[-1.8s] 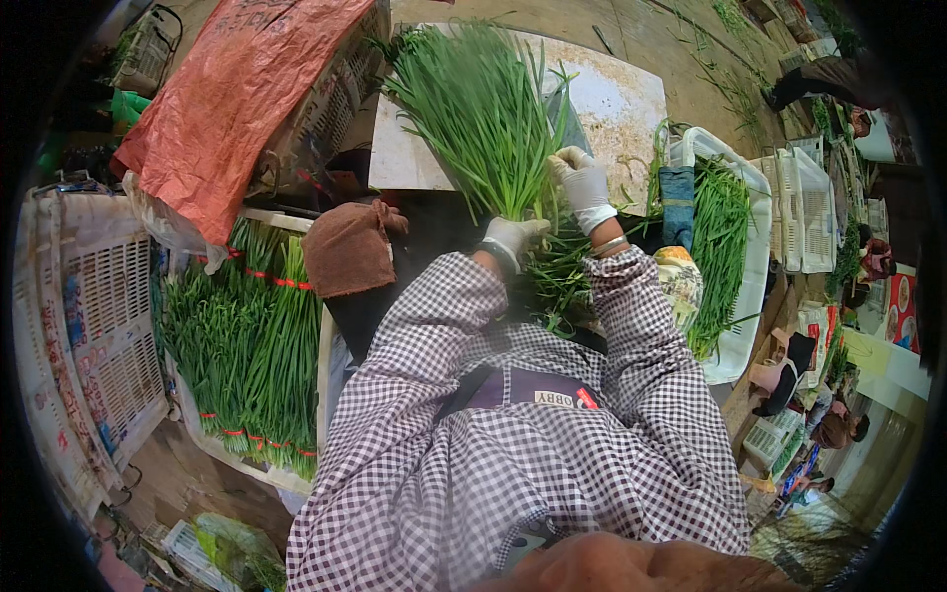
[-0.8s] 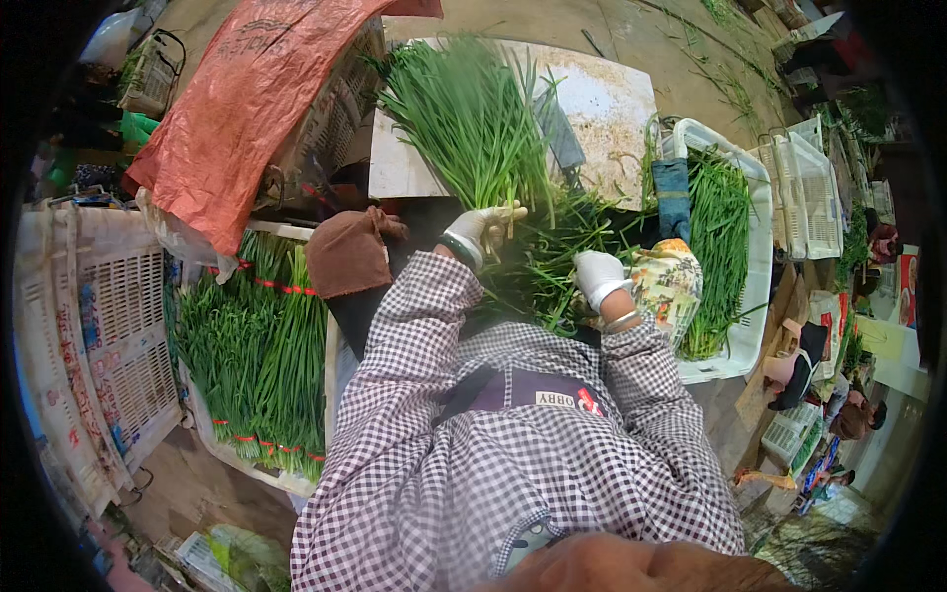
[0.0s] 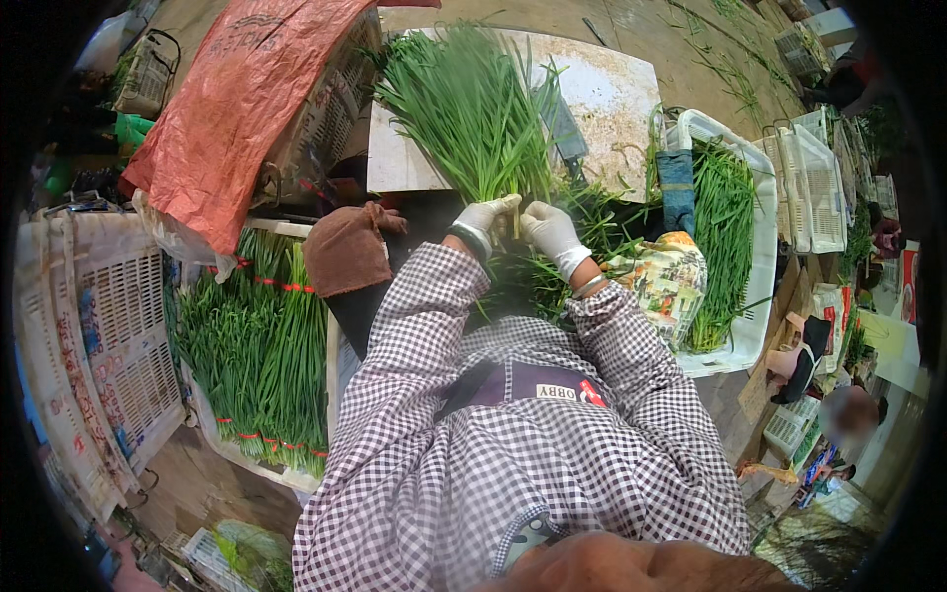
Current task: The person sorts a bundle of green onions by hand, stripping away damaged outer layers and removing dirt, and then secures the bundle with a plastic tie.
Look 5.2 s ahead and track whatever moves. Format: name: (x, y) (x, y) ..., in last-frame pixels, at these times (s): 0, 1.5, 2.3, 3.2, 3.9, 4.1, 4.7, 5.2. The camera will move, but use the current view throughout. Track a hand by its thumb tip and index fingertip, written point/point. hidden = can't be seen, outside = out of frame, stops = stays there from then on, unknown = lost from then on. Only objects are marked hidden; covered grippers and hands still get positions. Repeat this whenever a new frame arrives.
bunch of green onions: (468, 127) (469, 127) (472, 123) (472, 122) (464, 115) (458, 110) (447, 113) (461, 111)
left hand: (513, 196)/(514, 203) (523, 193)/(524, 203) (511, 194)/(518, 193) (523, 186)/(527, 194) (510, 178)/(513, 191) (502, 169)/(501, 182) (480, 169)/(482, 171) (507, 169)/(511, 181)
right hand: (522, 216)/(524, 224) (518, 208)/(520, 215) (542, 202)/(553, 208) (523, 219)/(524, 214) (517, 206)/(524, 204) (516, 235)/(524, 232) (511, 179)/(524, 179) (508, 186)/(504, 192)

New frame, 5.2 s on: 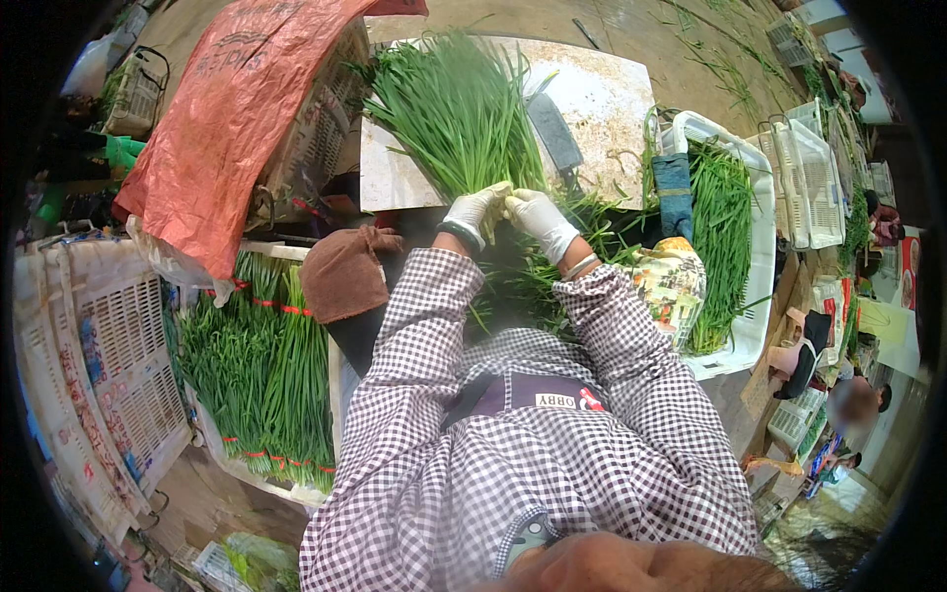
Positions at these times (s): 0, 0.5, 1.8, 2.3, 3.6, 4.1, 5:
bunch of green onions: (454, 124) (447, 126) (450, 125) (447, 125) (443, 123) (438, 124) (434, 124)
left hand: (503, 182)/(507, 194) (498, 181)/(501, 185) (495, 184)/(500, 189) (494, 188)/(501, 191) (494, 179)/(499, 182) (480, 181)/(486, 182) (471, 174)/(478, 176)
right hand: (504, 199)/(500, 205) (524, 236)/(523, 243) (514, 206)/(518, 203) (511, 198)/(522, 190) (528, 236)/(533, 241) (553, 246)/(555, 241) (511, 208)/(514, 207)

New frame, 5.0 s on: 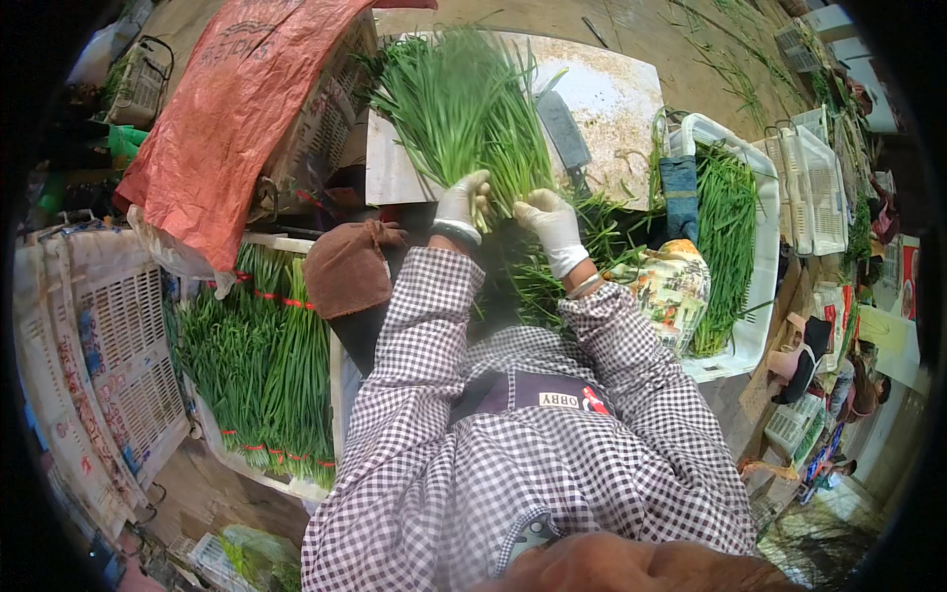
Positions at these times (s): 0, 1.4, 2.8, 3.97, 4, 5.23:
left hand: (478, 170)/(484, 172) (486, 171)/(490, 174) (493, 177)/(495, 185) (459, 174)/(464, 179) stops
right hand: (517, 205)/(521, 204) (503, 222)/(510, 220) (510, 213)/(511, 207) (514, 200)/(526, 188) (511, 199)/(523, 185) (573, 255)/(576, 244)

